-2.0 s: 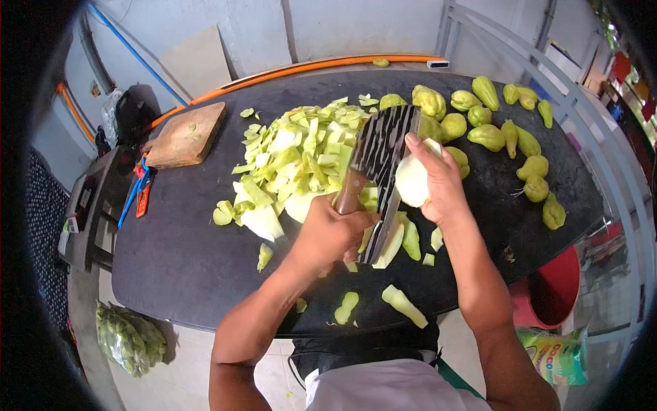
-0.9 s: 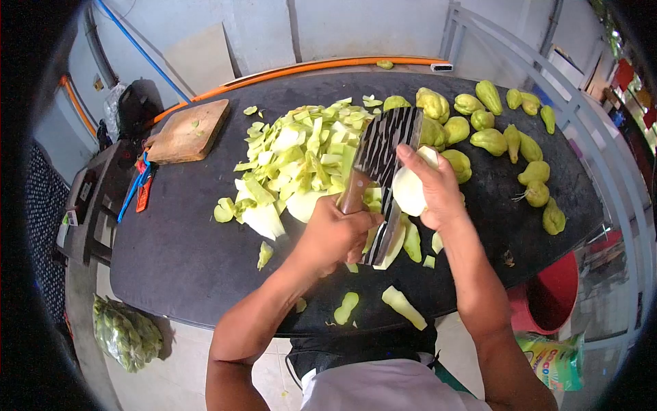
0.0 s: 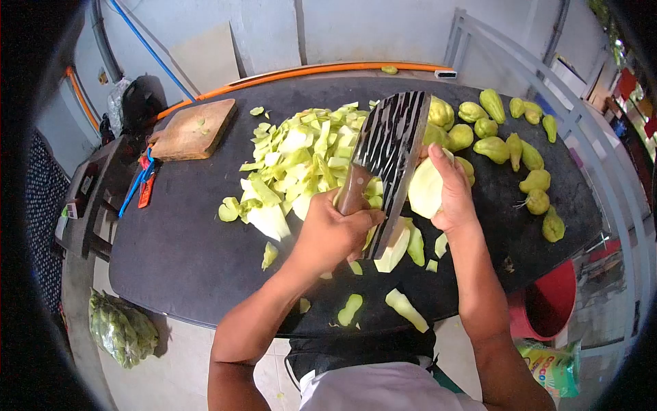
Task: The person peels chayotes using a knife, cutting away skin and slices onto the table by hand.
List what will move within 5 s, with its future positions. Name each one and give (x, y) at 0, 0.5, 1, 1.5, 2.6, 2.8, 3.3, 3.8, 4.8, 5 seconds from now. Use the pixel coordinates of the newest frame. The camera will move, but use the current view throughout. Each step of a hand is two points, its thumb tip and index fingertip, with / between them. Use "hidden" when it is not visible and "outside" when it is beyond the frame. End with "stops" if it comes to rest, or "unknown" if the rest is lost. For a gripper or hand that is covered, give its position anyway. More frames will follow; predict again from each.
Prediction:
striped cleaver with wooden handle: (386, 162) (395, 179) (388, 175) (390, 178) (393, 180) (393, 177) (389, 176) (393, 176) (361, 158) (383, 177)
peeled chayote half: (427, 185) (424, 195) (416, 191) (415, 194) (414, 197) (412, 195) (412, 192) (410, 194) (402, 190) (414, 184)
left hand: (380, 216)/(370, 216) (388, 223)/(375, 234) (386, 218)/(375, 230) (388, 222)/(373, 236) (389, 225)/(375, 238) (394, 220)/(379, 235) (390, 221)/(379, 228) (394, 224)/(389, 219) (369, 199)/(355, 212) (384, 213)/(367, 226)
right hand: (434, 146)/(418, 149) (409, 158)/(413, 159) (404, 158)/(410, 162) (400, 163)/(402, 162) (401, 159)/(400, 162) (406, 155)/(403, 157) (409, 157)/(408, 157) (401, 162)/(401, 164) (426, 158)/(411, 157) (442, 161)/(429, 158)

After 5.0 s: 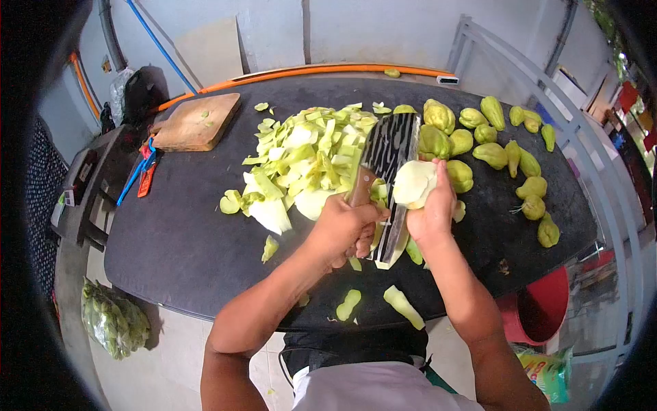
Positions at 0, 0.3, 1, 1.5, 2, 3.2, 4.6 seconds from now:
striped cleaver with wooden handle: (387, 175) (352, 150) (361, 148) (364, 147) (372, 156) (392, 166) (396, 171)
peeled chayote half: (415, 184) (392, 181) (394, 183) (397, 185) (395, 191) (400, 194) (433, 185)
left hand: (386, 210)/(370, 221) (357, 187)/(351, 199) (364, 193)/(354, 202) (370, 196)/(355, 204) (372, 202)/(364, 206) (406, 206)/(375, 228) (388, 217)/(383, 214)
right hand: (443, 163)/(430, 159) (398, 179)/(398, 166) (396, 174)/(385, 156) (393, 171)/(391, 152) (394, 172)/(388, 161) (400, 160)/(389, 167) (473, 146)/(423, 145)

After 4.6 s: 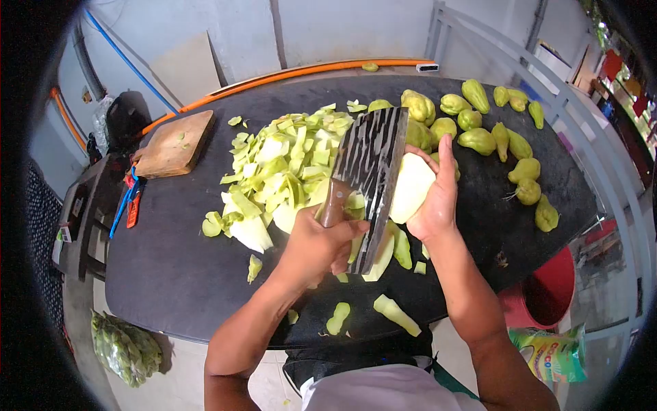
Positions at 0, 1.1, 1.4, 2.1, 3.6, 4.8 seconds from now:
striped cleaver with wooden handle: (368, 177) (371, 184) (373, 186) (336, 160) (364, 181) (357, 173)
peeled chayote half: (411, 187) (414, 184) (413, 187) (382, 202) (415, 175) (398, 180)
left hand: (363, 228)/(359, 224) (369, 227)/(358, 235) (369, 230)/(368, 233) (340, 204)/(335, 211) (365, 222)/(344, 239) (358, 221)/(353, 228)
right hand: (451, 138)/(394, 144) (444, 133)/(400, 135) (444, 137)/(405, 144) (410, 151)/(368, 157) (439, 140)/(417, 134) (402, 150)/(389, 151)

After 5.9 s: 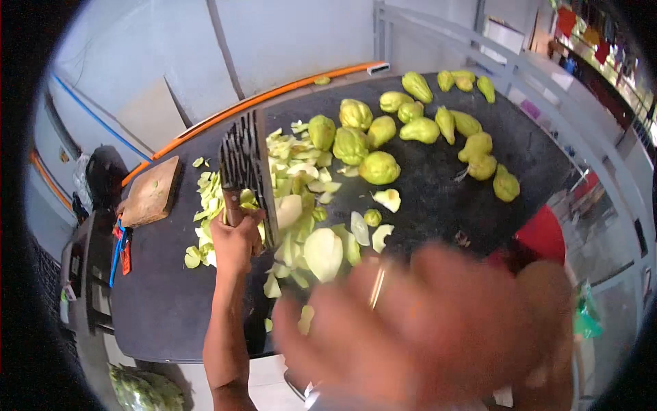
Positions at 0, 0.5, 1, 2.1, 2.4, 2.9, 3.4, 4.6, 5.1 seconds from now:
striped cleaver with wooden handle: (244, 175) (234, 171) (238, 177) (278, 192) (296, 199) (302, 197) (309, 196) (297, 196) (305, 197)
peeled chayote half: (323, 253) (323, 253) (323, 253) (331, 187) (345, 188) (330, 207) (330, 207) (340, 196) (338, 197)
left hand: (255, 213)/(253, 216) (240, 207)/(238, 210) (251, 209)/(244, 218) (288, 226)/(278, 241) (305, 232)/(289, 241) (312, 235)/(304, 246) (310, 236)/(305, 242) (305, 233)/(294, 244) (311, 239)/(307, 245)
right hand: (332, 369)/(298, 333) (531, 239)/(530, 228) (369, 322)/(362, 314) (325, 170)/(315, 159) (346, 151)/(332, 161) (328, 162)/(313, 168) (345, 149)/(309, 163) (347, 156)/(324, 172) (343, 152)/(325, 173)

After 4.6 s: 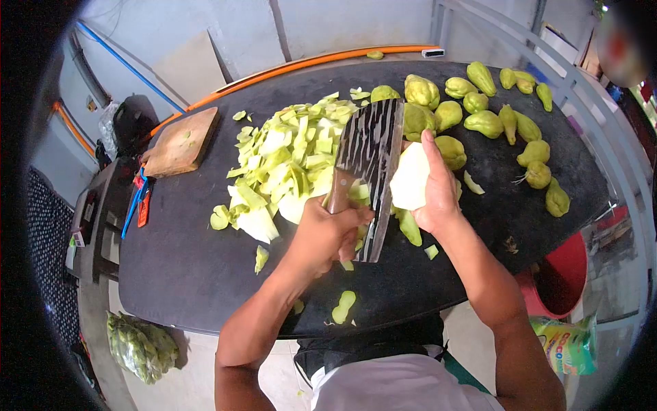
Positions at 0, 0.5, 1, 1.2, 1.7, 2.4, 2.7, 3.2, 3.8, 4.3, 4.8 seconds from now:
striped cleaver with wooden handle: (368, 167) (375, 170) (378, 169) (380, 171) (382, 146) (452, 200) (455, 198) (449, 189) (445, 185) (442, 182) (389, 136)
peeled chayote half: (411, 177) (412, 177) (407, 184) (407, 186) (419, 175) (432, 175) (430, 178) (427, 176) (420, 179) (415, 174) (400, 156)
left hand: (369, 213)/(355, 223) (374, 220)/(368, 225) (380, 218)/(367, 228) (383, 221)/(371, 228) (370, 203)/(363, 198) (392, 252)/(394, 217) (395, 246)/(396, 212) (395, 238)/(392, 211) (396, 236)/(387, 207) (388, 226)/(385, 190) (379, 208)/(369, 190)
right hand: (428, 134)/(397, 146) (428, 129)/(401, 147) (417, 133)/(404, 153) (407, 140)/(397, 159) (460, 134)/(415, 141) (478, 148)/(444, 162) (476, 156)/(444, 166) (469, 156)/(442, 164) (458, 149)/(436, 166) (449, 154)/(425, 163) (379, 182)/(384, 132)

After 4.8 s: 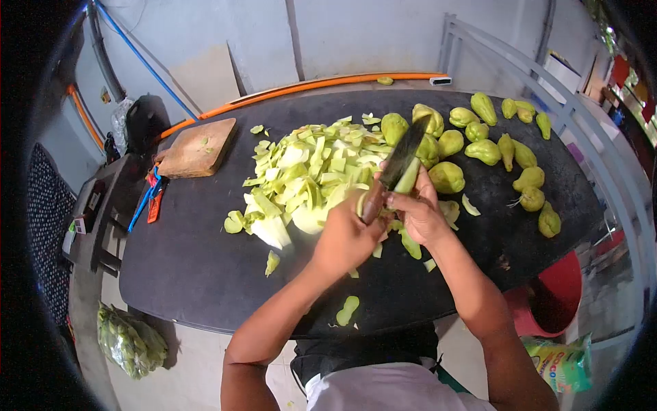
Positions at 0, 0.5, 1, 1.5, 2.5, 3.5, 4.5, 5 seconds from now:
striped cleaver with wooden handle: (398, 159) (353, 159) (342, 151) (357, 310) (310, 126) (415, 223) (347, 165) (343, 158)
peeled chayote half: (407, 177) (414, 186) (594, 267) hidden hidden hidden hidden hidden
large ridged green chayote: (426, 150) (426, 150) (426, 150) (426, 150) (420, 145) (400, 190) (407, 201) (415, 188)
left hand: (386, 221)/(378, 205) (355, 198)/(351, 194) (339, 185)/(334, 184) (317, 326)/(320, 308) (300, 180)/(294, 173) (367, 235)/(372, 203) (311, 204)/(307, 182) (309, 200)/(306, 180)
right hand: (388, 198)/(393, 156) (415, 184)/(401, 154) (614, 262)/(606, 245) (596, 250)/(606, 243) (407, 155)/(424, 126) (399, 192)/(394, 181) (397, 205)/(399, 183) (434, 155)/(405, 159)

